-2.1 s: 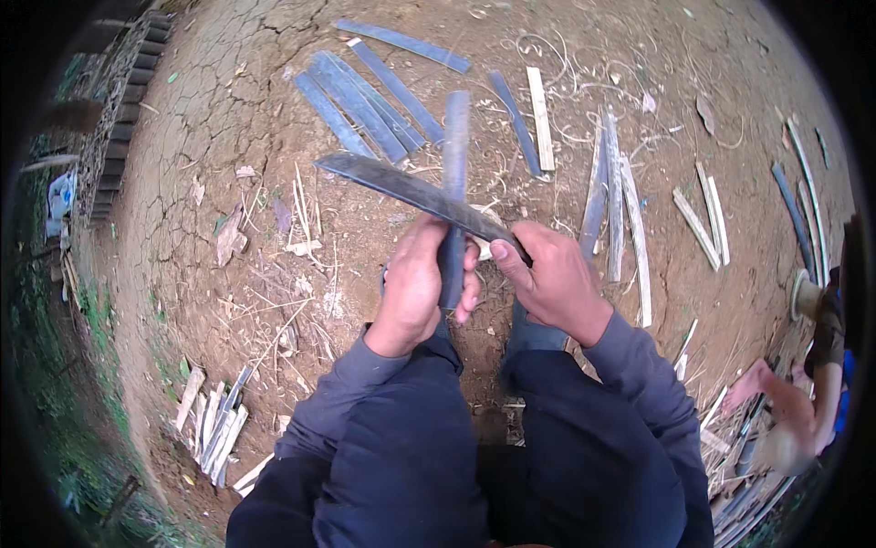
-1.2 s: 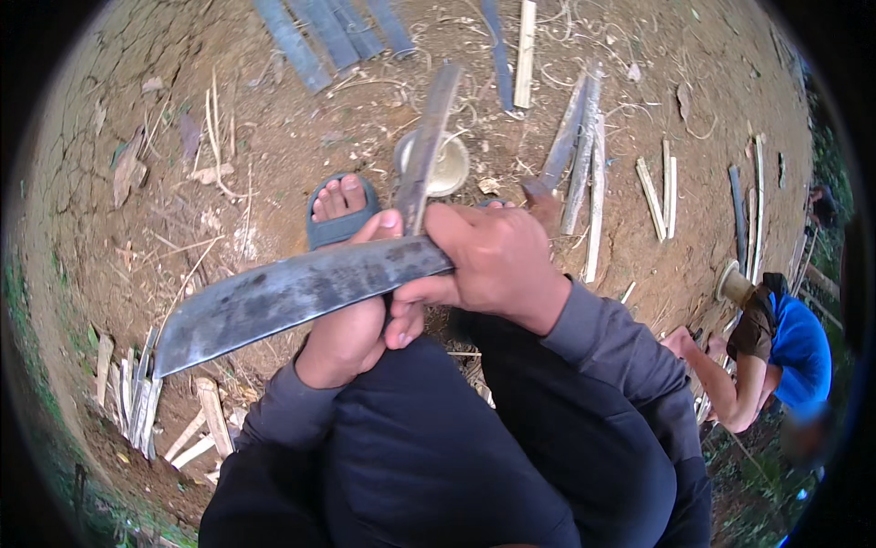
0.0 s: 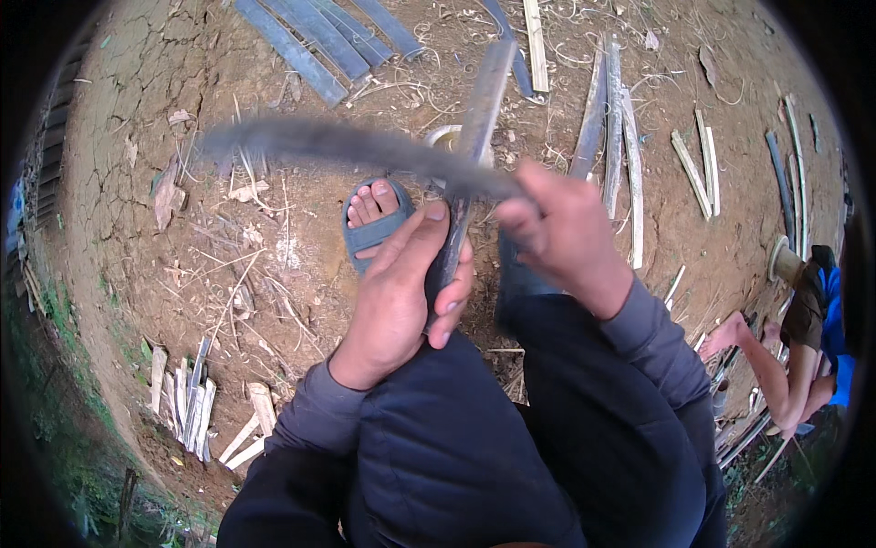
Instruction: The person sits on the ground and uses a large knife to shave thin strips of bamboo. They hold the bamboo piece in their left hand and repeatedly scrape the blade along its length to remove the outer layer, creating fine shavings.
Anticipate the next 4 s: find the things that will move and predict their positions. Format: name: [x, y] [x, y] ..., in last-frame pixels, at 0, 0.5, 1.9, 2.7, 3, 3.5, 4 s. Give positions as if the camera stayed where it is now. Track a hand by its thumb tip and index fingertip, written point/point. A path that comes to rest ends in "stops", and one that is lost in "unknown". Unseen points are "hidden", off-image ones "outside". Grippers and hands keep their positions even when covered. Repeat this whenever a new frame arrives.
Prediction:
large knife with curved wooden handle: [397, 153] [409, 215] [587, 81] [430, 210] [475, 110] [436, 198] [464, 174]
bamboo strip, dark outside and pale inside: [469, 162] [478, 157] [465, 162] [472, 168] [480, 196] [478, 176] [485, 185]
left hand: [420, 200]/[462, 247] [431, 197]/[451, 251] [396, 178]/[327, 80] [465, 231]/[466, 223] [463, 255]/[452, 254] [450, 225]/[432, 224] [471, 239]/[463, 235]
right hand: [481, 214]/[532, 203] [466, 237]/[536, 195] [569, 158]/[567, 149] [494, 229]/[520, 219] [520, 176]/[540, 176] [538, 200]/[531, 194] [540, 188]/[545, 188]

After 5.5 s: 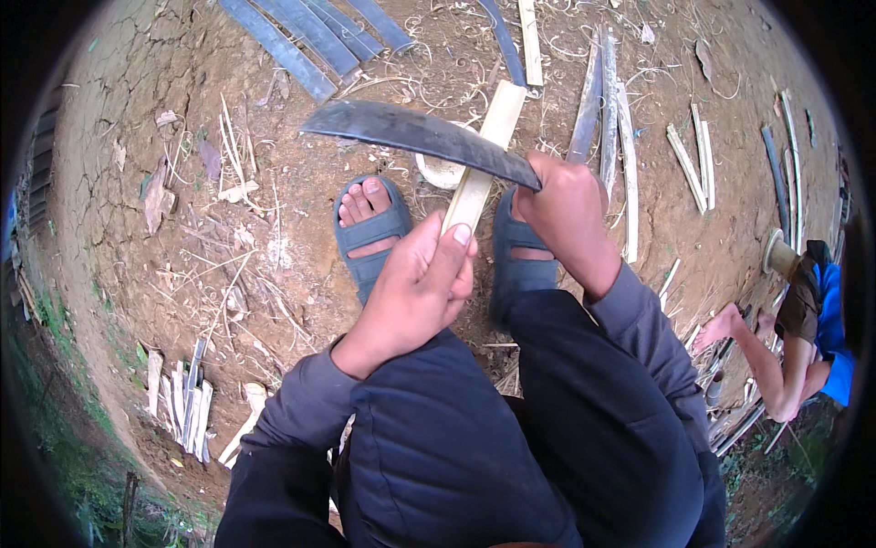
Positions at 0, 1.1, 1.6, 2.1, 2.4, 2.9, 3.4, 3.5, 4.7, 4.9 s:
large knife with curved wooden handle: [445, 140] [478, 113] [554, 73] [403, 242] [404, 245] [471, 93] [460, 168] [550, 79] [425, 201] [424, 209]
bamboo strip, dark outside and pale inside: [475, 185] [474, 186] [461, 167] [477, 179] [475, 184] [463, 180] [458, 192] [484, 184] [471, 174] [480, 175]
left hand: [461, 229]/[473, 252] [454, 229]/[474, 255] [440, 221]/[468, 243] [460, 232]/[459, 263] [455, 235]/[455, 267] [453, 231]/[458, 257] [458, 240]/[464, 267] [460, 238]/[465, 266] [449, 230]/[460, 249] [446, 236]/[455, 263]
right hand: [528, 185]/[527, 183] [531, 184]/[535, 180] [564, 156]/[575, 168] [502, 204]/[504, 207] [505, 194]/[504, 197] [536, 167]/[536, 165] [552, 162]/[552, 163] [577, 147]/[577, 148] [509, 193]/[514, 190] [511, 197]/[515, 200]

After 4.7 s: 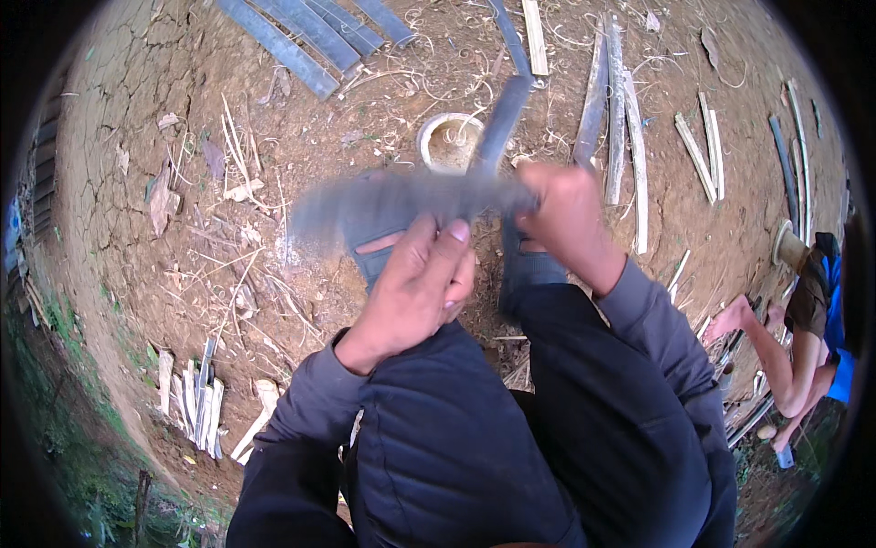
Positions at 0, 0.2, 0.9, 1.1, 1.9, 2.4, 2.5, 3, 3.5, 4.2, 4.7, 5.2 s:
large knife with curved wooden handle: [435, 195] [434, 203] [596, 69] [579, 84] [426, 218] [431, 233] [441, 195] [551, 101] [525, 122] [516, 121] [538, 119] [616, 81]
bamboo strip, dark outside and pale inside: [483, 167] [492, 169] [469, 150] [474, 162] [491, 170] [483, 178] [479, 165] [413, 131] [442, 120] [425, 125] [440, 161] [461, 190]
left hand: [461, 225]/[472, 243] [459, 231]/[467, 258] [473, 209]/[475, 212] [470, 205]/[482, 208] [458, 220]/[482, 236] [449, 214]/[478, 245] [443, 214]/[474, 246] [443, 192]/[463, 172] [368, 223]/[392, 224] [385, 320]/[391, 314] [375, 219]/[344, 182] [468, 200]/[476, 222]
right hand: [520, 186]/[526, 183] [523, 190]/[527, 193] [565, 141]/[594, 165] [539, 149]/[583, 182] [504, 208]/[516, 206] [521, 194]/[531, 198] [530, 173]/[536, 176] [528, 167]/[541, 183] [507, 199]/[508, 209] [505, 199]/[506, 215] [532, 208]/[541, 219] [596, 120]/[579, 164]

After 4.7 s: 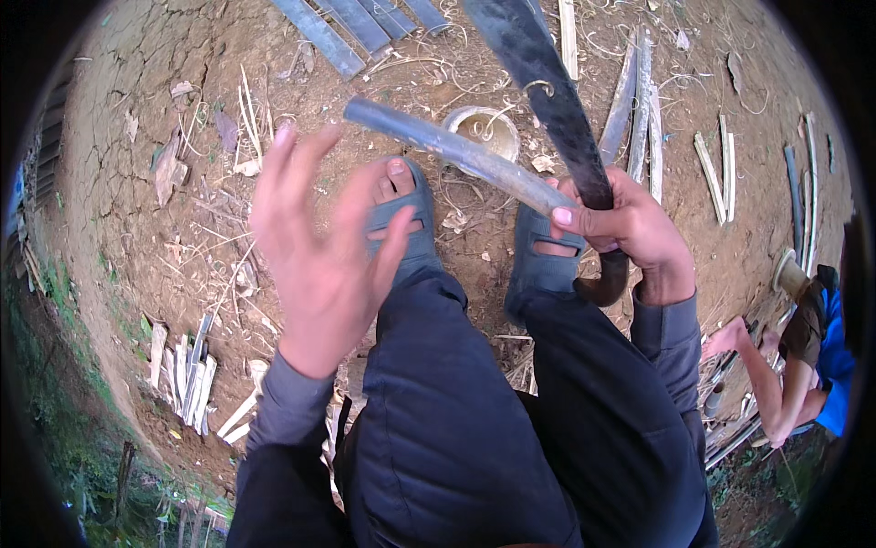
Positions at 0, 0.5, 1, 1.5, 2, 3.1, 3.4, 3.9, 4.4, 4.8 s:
large knife with curved wooden handle: [568, 123] [648, 95] [422, 204] [434, 163] [432, 234] [572, 117] [591, 123] [439, 182] [479, 116] [609, 83]
bamboo strip, dark outside and pale inside: [465, 155] [485, 187] [495, 176] [493, 200] [489, 189] [484, 184] [499, 190] [504, 158] [501, 165] [511, 163]
left hand: [395, 209]/[369, 169] [492, 198]/[496, 221] [466, 186]/[491, 223] [471, 193]/[504, 240] [466, 204]/[490, 249] [463, 161]/[498, 235] [469, 167]/[520, 237] [493, 210]/[501, 240] [496, 226]/[499, 245] [480, 179]/[512, 220]
right hand: [555, 213]/[561, 223] [625, 131]/[602, 172] [475, 248]/[524, 218] [491, 223]/[544, 204] [498, 216]/[551, 197] [531, 145]/[523, 170] [533, 152]/[527, 168] [497, 211]/[540, 206] [541, 165]/[575, 151] [622, 115]/[591, 168]

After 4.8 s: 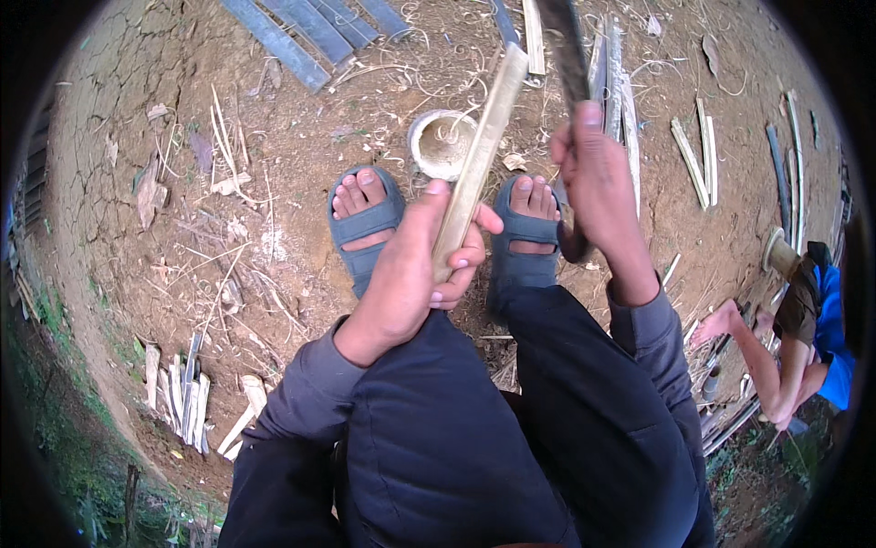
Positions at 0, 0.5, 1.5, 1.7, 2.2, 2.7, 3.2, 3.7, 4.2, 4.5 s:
large knife with curved wooden handle: [575, 75] [396, 177] [592, 68] [530, 111] [524, 118] [570, 112] [567, 151] [384, 127] [394, 127] [456, 118]
bamboo strip, dark outside and pale inside: [476, 164] [466, 159] [461, 150] [440, 133] [416, 147] [449, 168] [440, 130] [454, 124] [460, 151] [468, 155]
left hand: [444, 184]/[481, 221] [439, 190]/[466, 193] [448, 183]/[469, 195] [455, 185]/[466, 184] [416, 187]/[408, 186] [415, 210]/[406, 197] [426, 161]/[445, 176] [428, 145]/[455, 164] [429, 190]/[454, 216] [440, 200]/[459, 228]
right hand: [588, 107]/[562, 163] [455, 231]/[501, 212] [612, 96]/[584, 149] [523, 145]/[515, 174] [502, 199]/[507, 184] [558, 147]/[547, 150] [574, 162]/[524, 157] [479, 189]/[529, 185] [467, 196]/[516, 192] [487, 185]/[527, 192]

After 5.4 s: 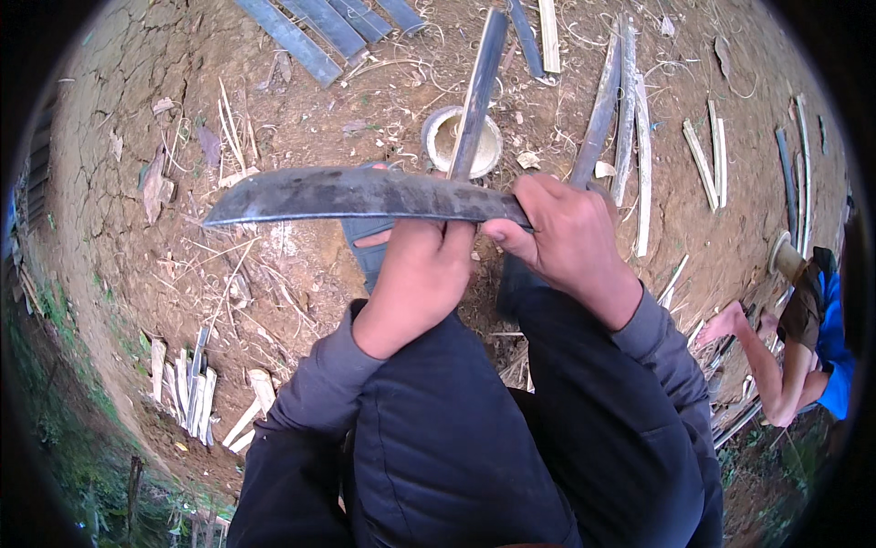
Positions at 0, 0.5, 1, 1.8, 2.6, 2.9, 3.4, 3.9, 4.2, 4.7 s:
large knife with curved wooden handle: [411, 196] [411, 203] [594, 89] [424, 147] [673, 80] [419, 143] [404, 216] [417, 129] [466, 84] hidden
bamboo strip, dark outside and pale inside: [467, 144] [481, 162] [512, 156] [493, 160] [468, 166] [507, 164] [481, 181] [471, 180] [475, 175] [464, 178]
left hand: [464, 206]/[470, 201] [452, 213]/[434, 198] [475, 211]/[473, 222] [475, 193]/[491, 227] [458, 223]/[470, 265] [474, 187]/[495, 245] [461, 208]/[467, 267] [441, 213]/[452, 272] [444, 211]/[453, 270] [454, 225]/[456, 280]
right hand: [478, 236]/[531, 213] [486, 220]/[534, 210] [613, 138]/[605, 177] [497, 205]/[537, 197] [655, 121]/[637, 146] [521, 205]/[562, 204] [498, 209]/[548, 201] [488, 209]/[538, 198] [509, 184]/[546, 181] [547, 155]/[578, 157]

